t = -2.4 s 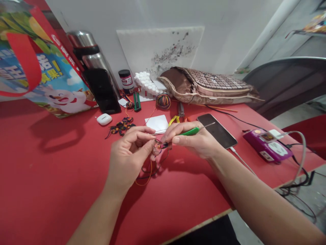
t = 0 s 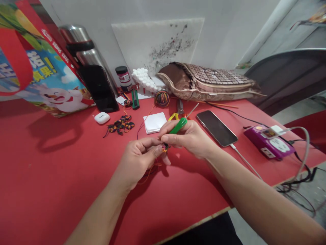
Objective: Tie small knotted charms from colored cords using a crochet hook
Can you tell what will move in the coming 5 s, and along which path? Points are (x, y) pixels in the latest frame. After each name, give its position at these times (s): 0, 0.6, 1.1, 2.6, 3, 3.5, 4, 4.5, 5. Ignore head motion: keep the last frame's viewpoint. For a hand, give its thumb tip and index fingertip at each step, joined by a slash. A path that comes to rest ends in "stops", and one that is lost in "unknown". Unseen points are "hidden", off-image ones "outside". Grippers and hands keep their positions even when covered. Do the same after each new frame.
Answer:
green-handled crochet hook: (178, 127) (163, 121) (163, 121) (146, 116) (144, 116) (144, 117) (147, 118) (146, 118) (151, 120)
multicolored cord with partly knotted charm: (164, 148) (157, 143) (159, 141) (153, 136) (152, 137) (152, 136) (156, 135) (156, 139) (157, 136)
left hand: (173, 146)/(170, 148) (158, 136)/(159, 138) (159, 137)/(160, 138) (154, 131)/(152, 138) (152, 129)/(150, 141) (153, 129)/(151, 141) (158, 130)/(153, 141) (159, 132)/(154, 142) (162, 136)/(159, 141)
right hand: (160, 142)/(162, 139) (156, 133)/(162, 148) (157, 146)/(161, 141) (155, 136)/(160, 135) (155, 136)/(160, 140) (155, 138)/(159, 137) (158, 131)/(164, 134) (161, 145)/(162, 141) (156, 132)/(165, 136)

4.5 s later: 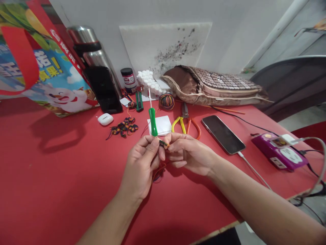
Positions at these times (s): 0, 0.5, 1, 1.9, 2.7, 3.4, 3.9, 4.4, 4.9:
green-handled crochet hook: (153, 122) (158, 124) (153, 123) (152, 123) (149, 125) (147, 126) (146, 126) (144, 126) (142, 126)
left hand: (167, 137)/(160, 148) (169, 142)/(166, 147) (166, 143)/(163, 145) (164, 142)/(161, 148) (164, 141)/(158, 149) (164, 140)/(158, 147) (164, 140)/(158, 147) (168, 141)/(158, 144) (167, 141)/(156, 141)
right hand: (168, 151)/(169, 146) (164, 138)/(172, 141) (165, 138)/(166, 138) (162, 140)/(162, 139) (162, 142)/(161, 139) (164, 141)/(165, 142) (164, 143)/(163, 142) (163, 145)/(160, 141) (164, 146)/(157, 140)

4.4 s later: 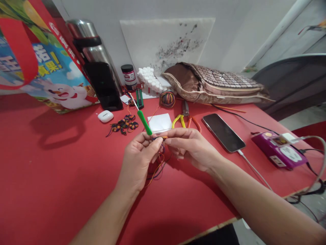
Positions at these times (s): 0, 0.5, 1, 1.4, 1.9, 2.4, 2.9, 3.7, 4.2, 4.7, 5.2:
green-handled crochet hook: (144, 122) (142, 123) (142, 123) (141, 123) (141, 123) (142, 123) (184, 140) (192, 134) (187, 149) (191, 147) (195, 145)
multicolored cord with partly knotted charm: (163, 140) (162, 141) (162, 141) (163, 141) (162, 142) (162, 144) (168, 154) (161, 142) (160, 145) (162, 139) (165, 140)
left hand: (168, 138)/(158, 141) (167, 138)/(156, 138) (168, 137)/(156, 140) (168, 136)/(157, 138) (168, 136)/(157, 138) (169, 136)/(158, 139) (177, 156)/(179, 158) (170, 144)/(162, 140) (172, 147)/(165, 144) (169, 141)/(159, 140) (170, 146)/(163, 137)
right hand: (163, 142)/(160, 138) (164, 143)/(157, 137) (163, 141)/(155, 136) (162, 144)/(155, 137) (163, 140)/(157, 137) (165, 138)/(162, 144) (165, 145)/(165, 143) (173, 137)/(171, 132) (166, 147)/(156, 142) (170, 141)/(162, 139) (171, 141)/(164, 137)

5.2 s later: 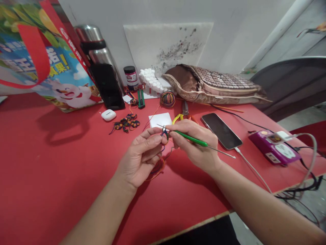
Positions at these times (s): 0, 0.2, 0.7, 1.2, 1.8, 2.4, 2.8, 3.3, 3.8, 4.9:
green-handled crochet hook: (193, 140) (193, 140) (192, 141) (193, 133) (199, 123) (202, 128) stops
multicolored cord with partly knotted charm: (165, 135) (166, 136) (165, 139) (165, 140) (168, 146) (165, 140) stops
left hand: (170, 139)/(163, 132) (171, 135)/(164, 138) (169, 132)/(163, 142) (172, 137)/(167, 141) (177, 143)/(168, 147) (168, 138)/(167, 134) (165, 136)/(169, 134) (167, 133)/(167, 120) (165, 134)/(168, 129) (165, 137)/(158, 138)
right hand: (170, 136)/(165, 131) (171, 137)/(164, 132) (169, 138)/(162, 133) (171, 135)/(166, 133) (179, 128)/(177, 140) (178, 133)/(174, 132) (179, 134)/(175, 135) (181, 131)/(177, 133) stops

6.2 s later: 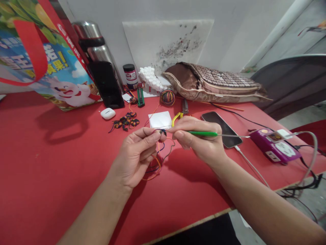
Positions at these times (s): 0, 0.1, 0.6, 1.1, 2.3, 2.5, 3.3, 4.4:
green-handled crochet hook: (203, 134) (202, 133) (206, 129) (204, 130) (203, 122) (199, 123) (191, 128) (195, 130)
multicolored cord with partly knotted charm: (162, 134) (160, 133) (162, 136) (161, 136) (168, 145) (167, 144) (163, 134) (163, 133)
left hand: (166, 133)/(159, 135) (164, 134)/(157, 134) (165, 136)/(159, 136) (166, 136)/(161, 140) (176, 145)/(165, 144) (177, 143)/(164, 143) (167, 137)/(163, 132) (164, 129)/(164, 131)
right hand: (172, 135)/(169, 132) (174, 133)/(169, 134) (179, 129)/(174, 134) (179, 131)/(173, 132) (180, 121)/(178, 139) (183, 121)/(178, 136) (177, 124)/(171, 128) (174, 130)/(167, 127)

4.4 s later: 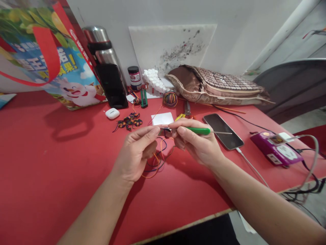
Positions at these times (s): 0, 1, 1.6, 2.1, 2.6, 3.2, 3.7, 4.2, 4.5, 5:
green-handled crochet hook: (197, 131) (194, 146) (188, 147) (190, 143) (193, 137) (188, 149) (189, 145) (188, 146) (184, 149) (192, 138)
multicolored cord with partly knotted charm: (167, 133) (166, 140) (165, 139) (165, 139) (165, 142) (161, 133) (165, 140) (168, 136) (166, 135) (164, 134)
left hand: (167, 129)/(167, 131) (173, 137)/(169, 135) (175, 138)/(167, 134) (174, 137)/(166, 136) (174, 142)/(167, 137) (169, 132)/(159, 129) (174, 141)/(160, 139) (173, 136)/(160, 123) (168, 133)/(158, 121) (168, 133)/(158, 120)
right hand: (177, 130)/(170, 127) (173, 139)/(162, 134) (172, 140)/(162, 134) (171, 139)/(164, 136) (177, 137)/(172, 137) (170, 143)/(162, 139) (170, 140)/(163, 138) (171, 138)/(170, 133) (167, 140)/(167, 136) (175, 135)/(173, 129)

